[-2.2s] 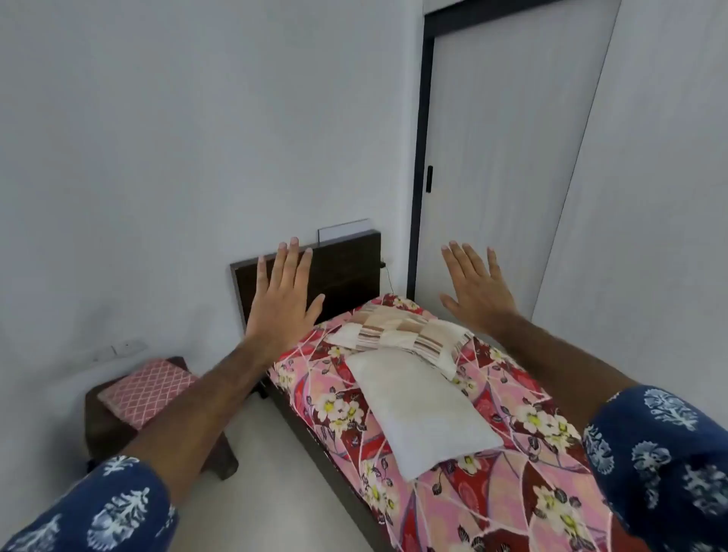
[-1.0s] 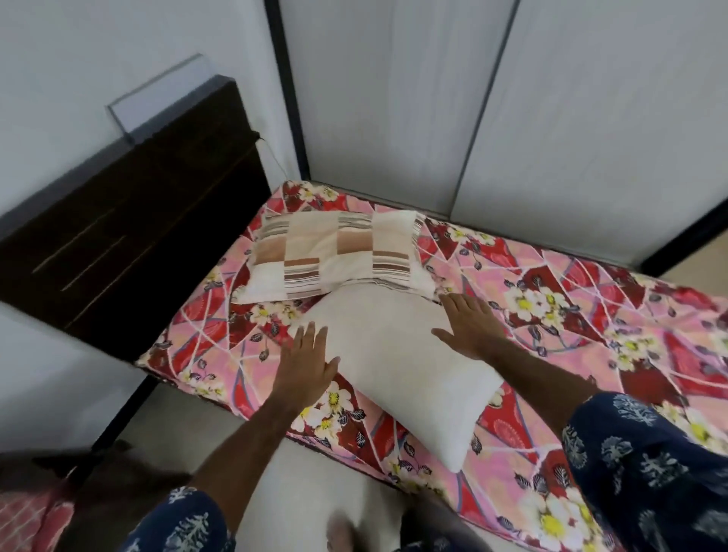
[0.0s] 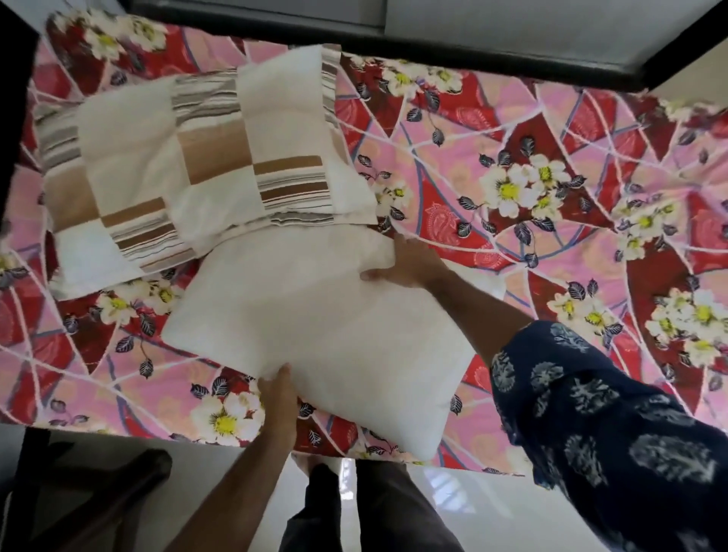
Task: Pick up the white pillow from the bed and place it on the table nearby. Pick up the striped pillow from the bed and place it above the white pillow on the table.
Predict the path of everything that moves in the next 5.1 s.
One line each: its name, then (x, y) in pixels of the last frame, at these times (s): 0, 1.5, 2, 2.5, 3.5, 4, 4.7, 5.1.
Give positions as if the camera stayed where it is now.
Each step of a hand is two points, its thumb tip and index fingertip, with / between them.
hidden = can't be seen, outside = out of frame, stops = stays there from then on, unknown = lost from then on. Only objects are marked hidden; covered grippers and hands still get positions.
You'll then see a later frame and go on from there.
white pillow: (332, 328) outside outside outside outside outside outside outside
left hand: (288, 363)/(276, 372) outside outside unknown
right hand: (359, 275)/(396, 236) outside outside unknown

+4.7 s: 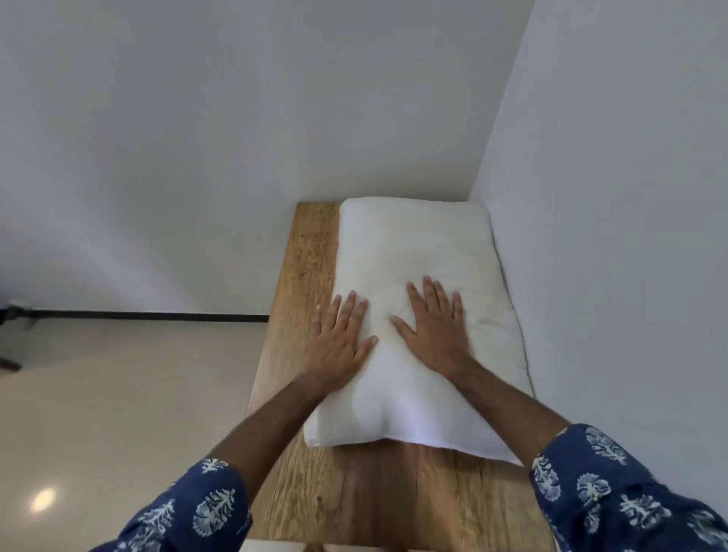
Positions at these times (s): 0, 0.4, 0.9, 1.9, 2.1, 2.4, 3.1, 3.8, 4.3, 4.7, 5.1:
left hand: (373, 335)/(362, 297) (199, 467)/(176, 434) outside unknown
right hand: (395, 316)/(413, 286) (206, 416)/(214, 360) outside unknown

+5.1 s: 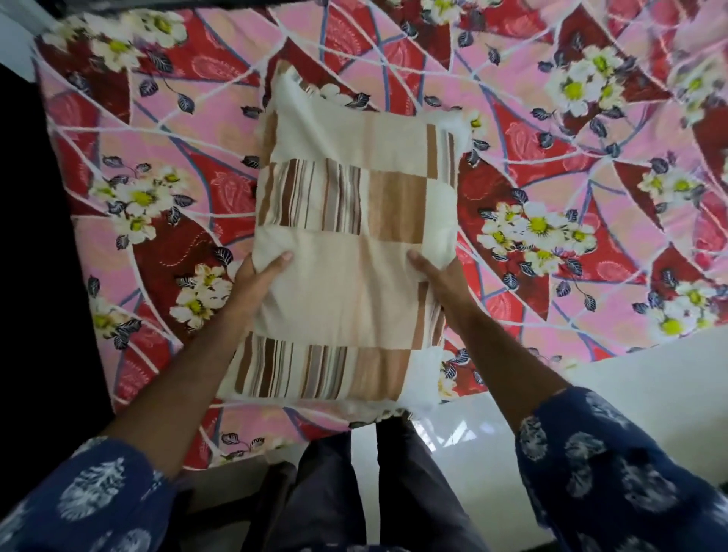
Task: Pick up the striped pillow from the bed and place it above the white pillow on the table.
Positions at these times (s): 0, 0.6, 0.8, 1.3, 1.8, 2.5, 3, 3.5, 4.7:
brown and cream striped pillow: (353, 250) (535, 361) (697, 429) outside outside outside outside outside outside
left hand: (291, 256)/(284, 247) (521, 275)/(487, 246) outside/(686, 294) outside outside outside outside outside outside
right hand: (408, 253)/(423, 247) (723, 407)/outside outside outside outside outside outside outside outside

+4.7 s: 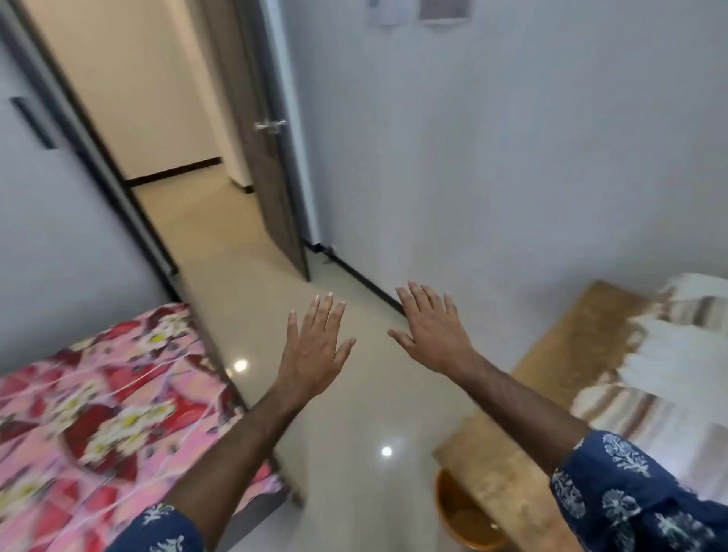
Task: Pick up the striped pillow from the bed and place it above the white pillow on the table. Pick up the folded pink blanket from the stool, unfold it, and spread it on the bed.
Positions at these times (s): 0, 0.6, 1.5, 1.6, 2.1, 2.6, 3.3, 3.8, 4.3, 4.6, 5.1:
left hand: (354, 340)/(342, 312) outside unknown
right hand: (394, 325)/(406, 284) outside unknown

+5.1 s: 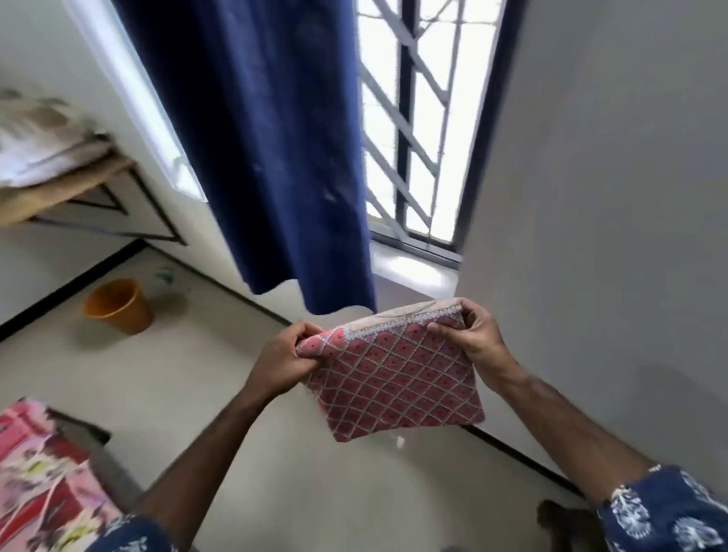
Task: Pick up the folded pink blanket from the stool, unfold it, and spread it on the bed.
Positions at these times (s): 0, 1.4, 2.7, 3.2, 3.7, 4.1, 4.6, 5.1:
pink patterned blanket: (396, 373) outside outside outside outside outside outside outside
left hand: (322, 362)/(324, 341) outside outside outside outside outside outside outside
right hand: (426, 330)/(434, 311) outside outside outside outside outside outside outside

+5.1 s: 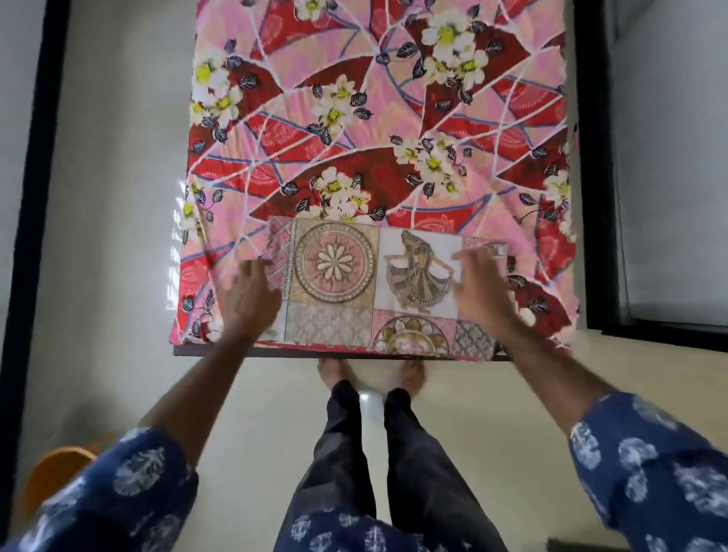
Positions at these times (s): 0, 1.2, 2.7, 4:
pink patterned blanket: (378, 287) (370, 283) (342, 286) (377, 279)
left hand: (273, 292)/(262, 264) (295, 322)/(283, 333) (280, 306)/(276, 315) (299, 290)/(300, 286)
right hand: (464, 283)/(464, 259) (386, 336)/(385, 303) (297, 333)/(301, 314) (467, 315)/(435, 315)

